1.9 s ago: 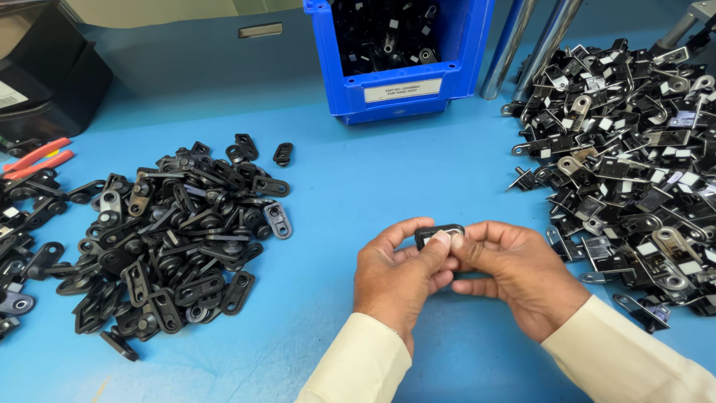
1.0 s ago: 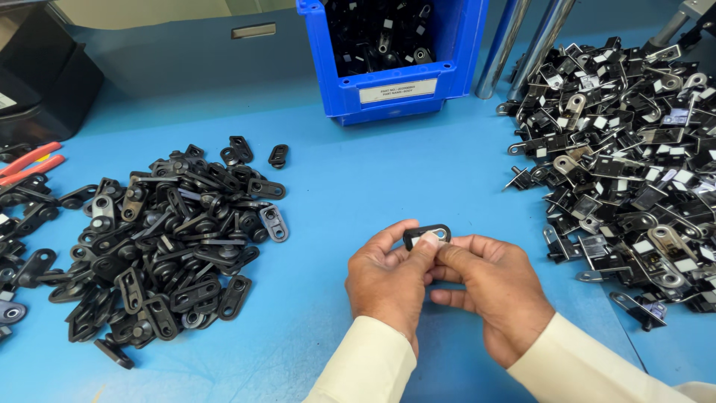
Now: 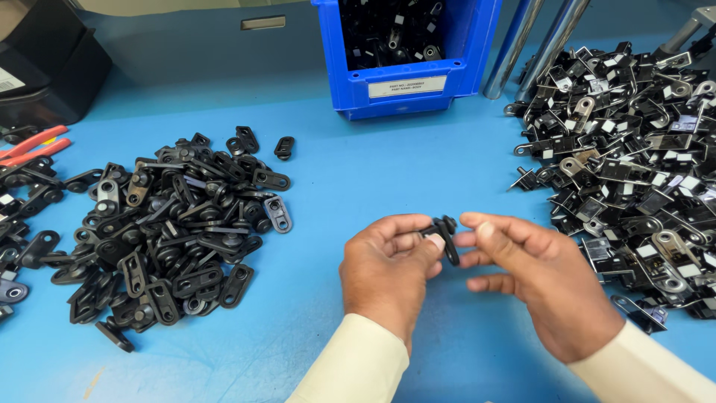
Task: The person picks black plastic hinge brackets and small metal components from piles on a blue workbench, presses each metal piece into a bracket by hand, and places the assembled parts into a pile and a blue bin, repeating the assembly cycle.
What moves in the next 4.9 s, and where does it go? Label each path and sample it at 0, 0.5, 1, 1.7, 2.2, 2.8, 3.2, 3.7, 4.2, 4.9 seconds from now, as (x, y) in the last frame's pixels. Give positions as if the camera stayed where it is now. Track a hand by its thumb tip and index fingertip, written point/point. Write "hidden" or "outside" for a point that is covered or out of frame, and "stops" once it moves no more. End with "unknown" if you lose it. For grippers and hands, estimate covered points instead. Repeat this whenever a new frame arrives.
black hinge bracket with metal piece fitted: (444, 237) (454, 248) (452, 246) (460, 245) (459, 238) (443, 235) (435, 240) hidden hidden hidden
black plastic hinge bracket: (284, 147) (284, 147) (284, 147) (284, 147) (284, 147) (284, 147) (284, 147) (284, 147) (302, 141) (390, 241)
small metal angle piece with white pad: (525, 179) (525, 179) (525, 179) (525, 179) (525, 179) (525, 179) (525, 179) (525, 179) (520, 184) (450, 213)
left hand: (437, 234)/(431, 226) (447, 248)/(448, 228) (441, 250)/(446, 228) (456, 249)/(454, 246) (448, 251)/(445, 228) (438, 253)/(432, 222) (426, 257)/(421, 226) (336, 205)/(333, 189) (300, 158)/(303, 131) (399, 251)/(382, 241)
right hand: (489, 235)/(466, 228) (476, 231)/(453, 244) (465, 238)/(445, 247) (473, 234)/(457, 246) (493, 230)/(463, 246) (468, 228)/(452, 215) (450, 242)/(434, 230) (453, 29)/outside (514, 182)/(520, 168) (447, 217)/(455, 199)

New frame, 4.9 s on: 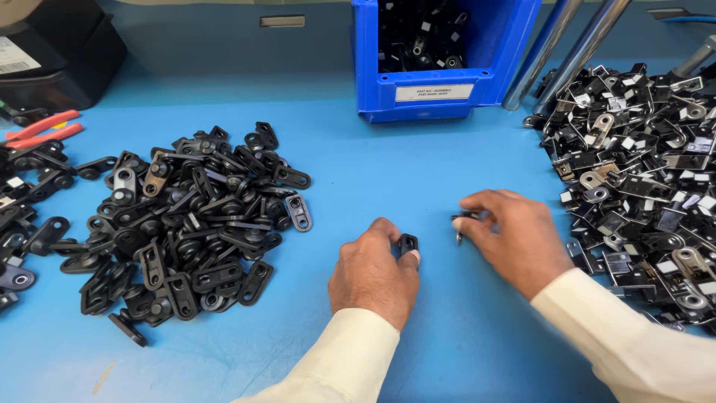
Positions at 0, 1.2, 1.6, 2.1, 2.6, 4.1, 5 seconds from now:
black plastic hinge bracket: (407, 245) (423, 263) (448, 272) (448, 265) (459, 273) (463, 256) (477, 240)
small metal angle piece with white pad: (464, 221) (453, 258) (460, 259) (459, 260) (459, 254) (460, 246) (477, 240)
left hand: (411, 256)/(393, 246) (408, 248)/(406, 256) (424, 254)/(423, 258) (427, 257)/(431, 267) (442, 274)/(437, 268) (456, 262)/(447, 235) (468, 252)/(453, 228)
right hand: (458, 225)/(466, 207) (453, 267)/(452, 239) (458, 271)/(457, 248) (451, 271)/(457, 245) (451, 262)/(451, 251) (467, 246)/(467, 261) (478, 252)/(468, 260)

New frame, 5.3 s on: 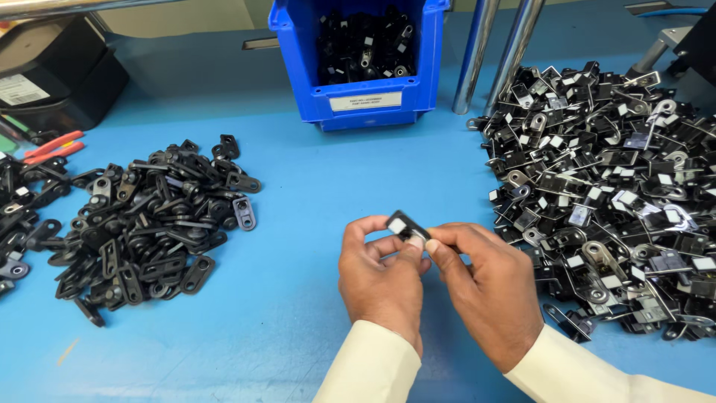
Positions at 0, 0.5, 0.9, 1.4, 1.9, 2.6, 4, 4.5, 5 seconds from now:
black plastic hinge bracket: (409, 229) (417, 245) (415, 237) (400, 238) (386, 232) (396, 233) hidden hidden hidden
small metal angle piece with white pad: (406, 232) (420, 247) (421, 239) (407, 238) (388, 230) (404, 231) hidden hidden hidden
black plastic hinge bracket: (243, 182) (243, 182) (243, 182) (243, 182) (243, 182) (243, 182) (262, 189) (303, 207) (344, 239)
left hand: (414, 239)/(392, 226) (412, 239)/(400, 228) (410, 242)/(412, 231) (398, 237)/(393, 230) (373, 229)/(383, 235) (391, 255)/(381, 211) (270, 195)/(270, 179) (323, 215)/(322, 208) (371, 245)/(374, 237)
right hand: (432, 249)/(427, 236) (445, 243)/(439, 252) (442, 232)/(434, 240) (424, 243)/(421, 248) (413, 234)/(408, 238) (416, 222)/(415, 233) (472, 220)/(478, 213) (506, 170)/(527, 136) (534, 155)/(527, 148)

